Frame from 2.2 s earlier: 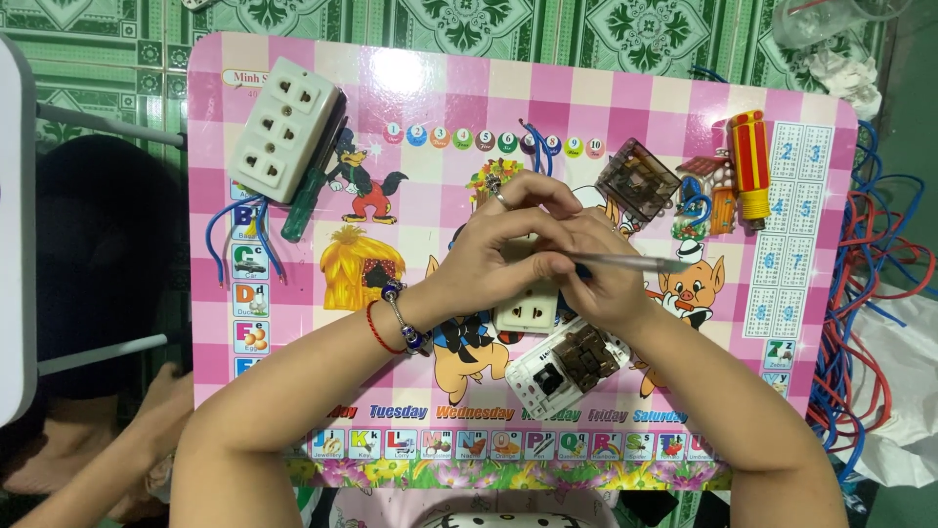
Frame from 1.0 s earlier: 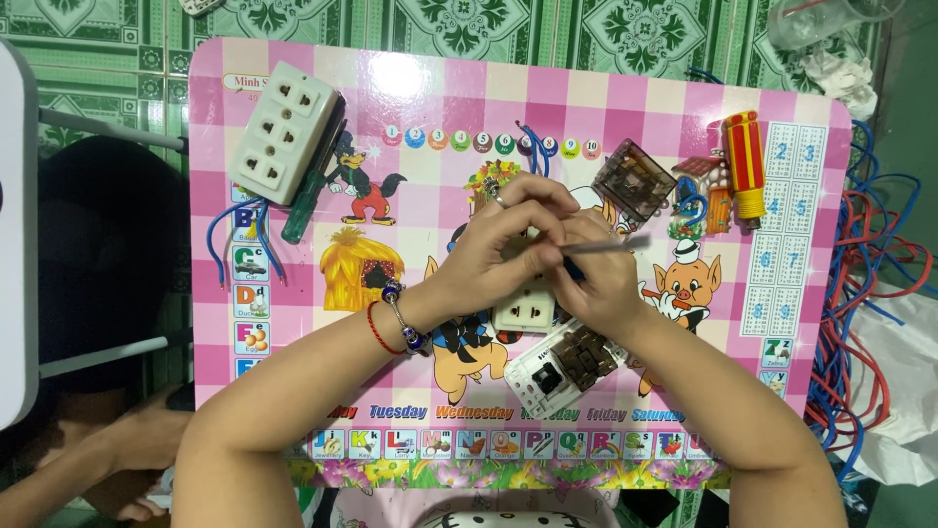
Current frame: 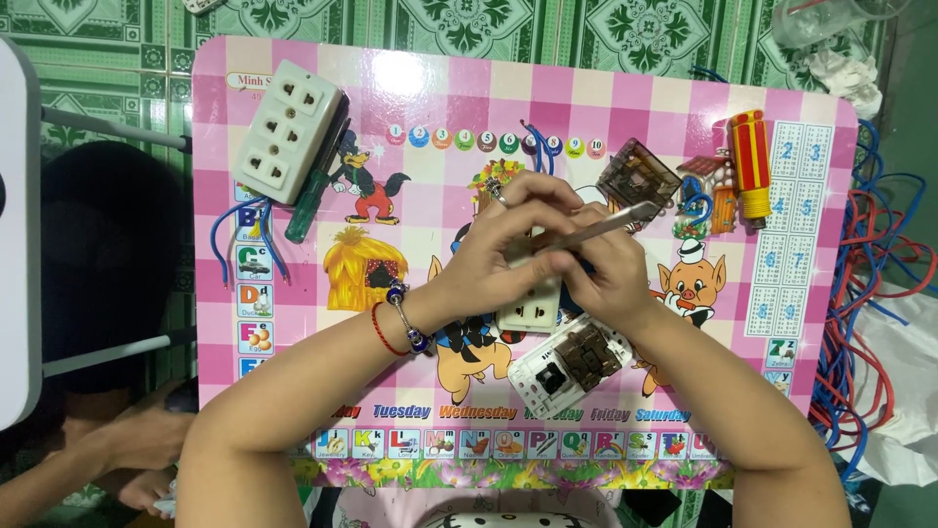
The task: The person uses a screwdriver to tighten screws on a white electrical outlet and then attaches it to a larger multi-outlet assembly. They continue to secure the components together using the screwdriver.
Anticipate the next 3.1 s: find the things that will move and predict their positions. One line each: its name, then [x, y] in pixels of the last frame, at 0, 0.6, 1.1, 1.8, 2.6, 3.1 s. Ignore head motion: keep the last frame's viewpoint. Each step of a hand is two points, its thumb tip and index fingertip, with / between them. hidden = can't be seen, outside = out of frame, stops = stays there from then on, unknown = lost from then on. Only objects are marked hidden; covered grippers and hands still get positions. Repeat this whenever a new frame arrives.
metal screwdriver shaft: [594, 230] [588, 258] [599, 243] [593, 256] [598, 251] [608, 253]

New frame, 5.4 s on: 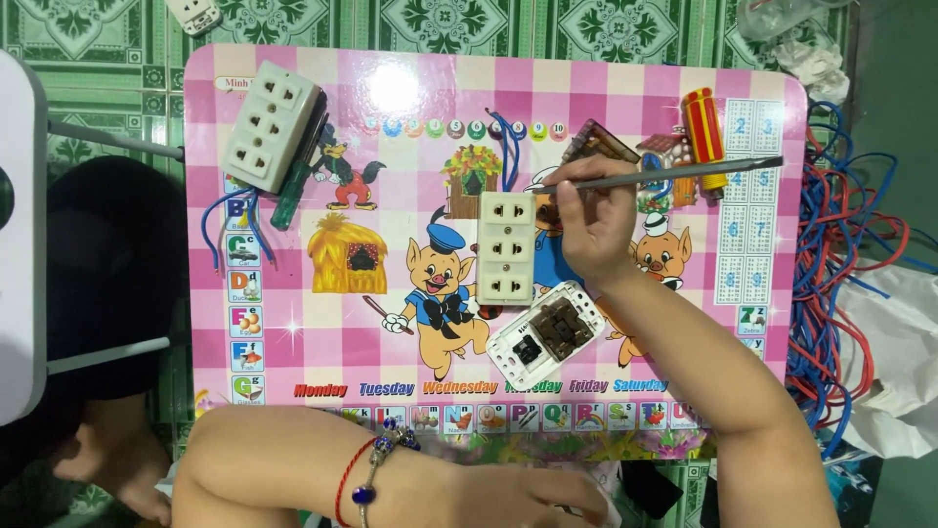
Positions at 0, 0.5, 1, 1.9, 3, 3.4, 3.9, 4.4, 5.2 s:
metal screwdriver shaft: [652, 176] [614, 184] [672, 170] [594, 269] [625, 247] [630, 249] [627, 257] [610, 276] [586, 291]
cream three-socket outlet with blue wires: [506, 249] [491, 245] [439, 270] [369, 247] [380, 242] [379, 243] [396, 245] [406, 251] [393, 259]
white outlet plate with brown module: [545, 334] [545, 334] [545, 334] [534, 286] [548, 254] [557, 248] [580, 296] [569, 313] [554, 327]
right hand: [564, 185]/[578, 174] [535, 197]/[544, 194] [642, 157]/[609, 145] [548, 317]/[579, 277] [561, 294]/[617, 250] [556, 290]/[622, 255] [615, 287]/[617, 248] [593, 332]/[601, 275] [570, 338]/[572, 298]

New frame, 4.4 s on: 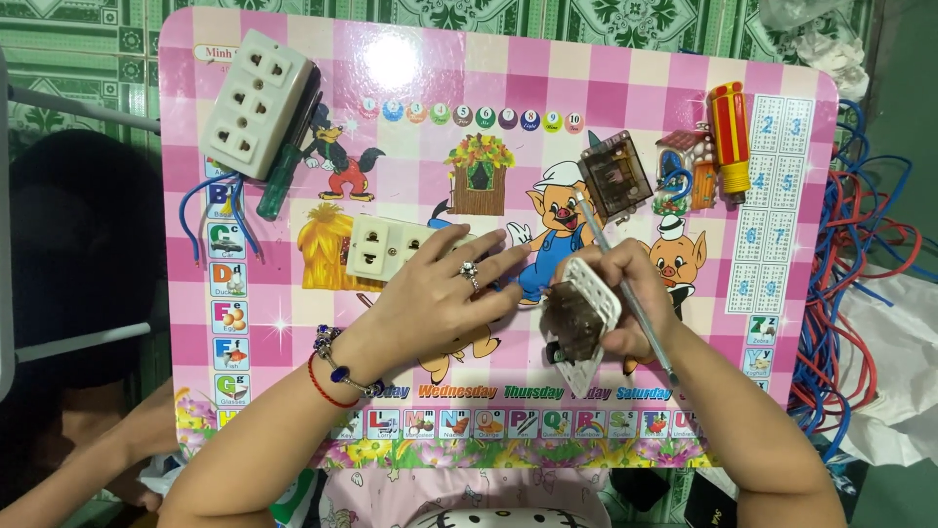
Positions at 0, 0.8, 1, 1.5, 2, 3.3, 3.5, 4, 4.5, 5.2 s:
metal screwdriver shaft: [624, 286] [598, 301] [595, 299] [605, 292] [617, 285] [598, 292] [597, 291] [604, 286] stops
cream three-socket outlet with blue wires: [406, 252] [391, 258] [386, 257] [384, 251] [408, 261] [417, 269] stops
white outlet plate with brown module: [577, 323] [561, 338] [559, 338] [559, 330] [574, 324] [562, 330] stops
left hand: [518, 293]/[519, 295] [517, 297]/[484, 298] [509, 290]/[475, 302] [505, 292]/[496, 279] [526, 339]/[501, 326] [530, 341]/[506, 333] [533, 345]/[507, 337] [530, 351]/[507, 341] [529, 346]/[507, 338] [540, 334]/[527, 325]
right hand: [604, 347]/[614, 283] [580, 352]/[581, 306] [576, 357]/[578, 309] [581, 334]/[581, 293] [603, 309]/[595, 279] [564, 337]/[581, 293] [562, 339]/[579, 293] [574, 315]/[588, 284] [570, 321]/[589, 286] [567, 313]/[594, 284]

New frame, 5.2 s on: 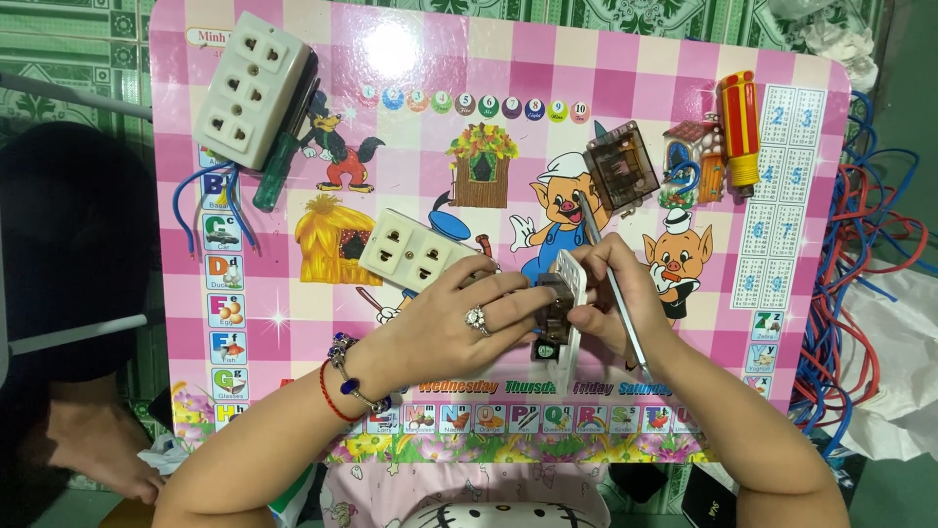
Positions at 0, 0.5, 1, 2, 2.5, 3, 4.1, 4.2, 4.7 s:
metal screwdriver shaft: [611, 282] [610, 282] [608, 285] [609, 281] [600, 284] [594, 282] [553, 273] stops
white outlet plate with brown module: [560, 320] [560, 320] [558, 322] [559, 317] [559, 327] [547, 331] [546, 329] [545, 330] [538, 337]
left hand: [545, 331]/[530, 321] [538, 348]/[510, 317] [528, 302]/[517, 295] [538, 334]/[516, 322] [578, 398]/[592, 317] [561, 392]/[572, 274] [559, 392]/[566, 278] [559, 392]/[565, 276] [557, 416]/[560, 282]
right hand: [570, 308]/[598, 278] [572, 311]/[597, 283] [569, 314]/[595, 286] [571, 311]/[598, 284] [571, 317]/[575, 279] [566, 280]/[564, 257] [561, 267]/[555, 264] [564, 268]/[553, 264] [649, 185]/[642, 170]

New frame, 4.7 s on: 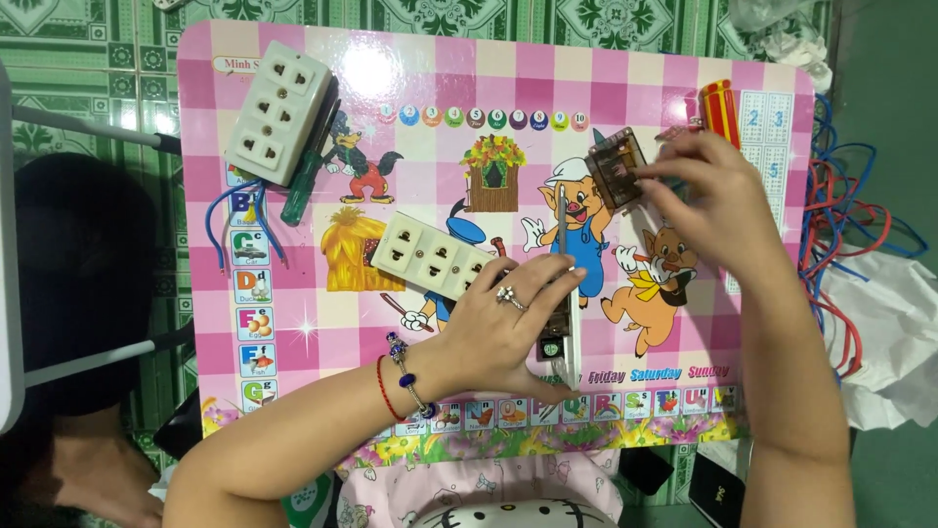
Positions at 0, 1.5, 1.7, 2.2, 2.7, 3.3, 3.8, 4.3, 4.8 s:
left hand: [581, 399]/[579, 272] [579, 390]/[584, 269] [580, 395]/[583, 269] [580, 401]/[580, 277] [581, 400]/[579, 279] [580, 398]/[579, 282] [575, 399]/[568, 285] [581, 393]/[561, 293] [574, 389]/[561, 302]
right hand: [646, 183]/[639, 170] [629, 191]/[630, 173] [624, 191]/[631, 178] [642, 200]/[644, 197] [701, 113]/[700, 103] [658, 118]/[664, 113] [592, 306]/[591, 309] [575, 298]/[577, 300] [582, 302]/[584, 297]

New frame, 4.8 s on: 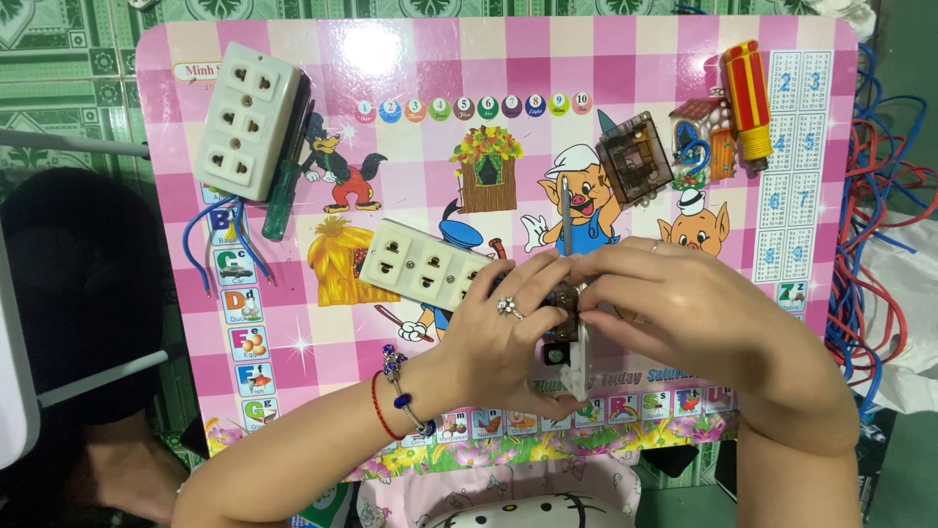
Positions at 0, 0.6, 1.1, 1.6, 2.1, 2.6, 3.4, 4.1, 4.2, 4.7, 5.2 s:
metal screwdriver shaft: [569, 264] [569, 264] [569, 264] [569, 264] [569, 264] [569, 264] [569, 264] [569, 264] [569, 264] [579, 261] [603, 245]
cream three-socket outlet with blue wires: [427, 268] [434, 252] [470, 219] [475, 187] stops
white outlet plate with brown module: [564, 330] [558, 328] [546, 339] [533, 330] stops
left hand: [584, 404]/[565, 315] [531, 346]/[482, 242] [562, 399]/[530, 235] [519, 354]/[507, 307] [525, 362]/[513, 290] [524, 359]/[518, 294] [528, 355]/[523, 296] stops
right hand: [588, 316]/[590, 309] [586, 310]/[591, 302] [576, 311]/[578, 300] [585, 309]/[586, 297] [566, 308]/[545, 295] [570, 309]/[560, 302] [568, 319]/[570, 317] [594, 299]/[578, 294] [599, 263]/[605, 263] [572, 244]/[595, 255] [590, 242]/[600, 229]

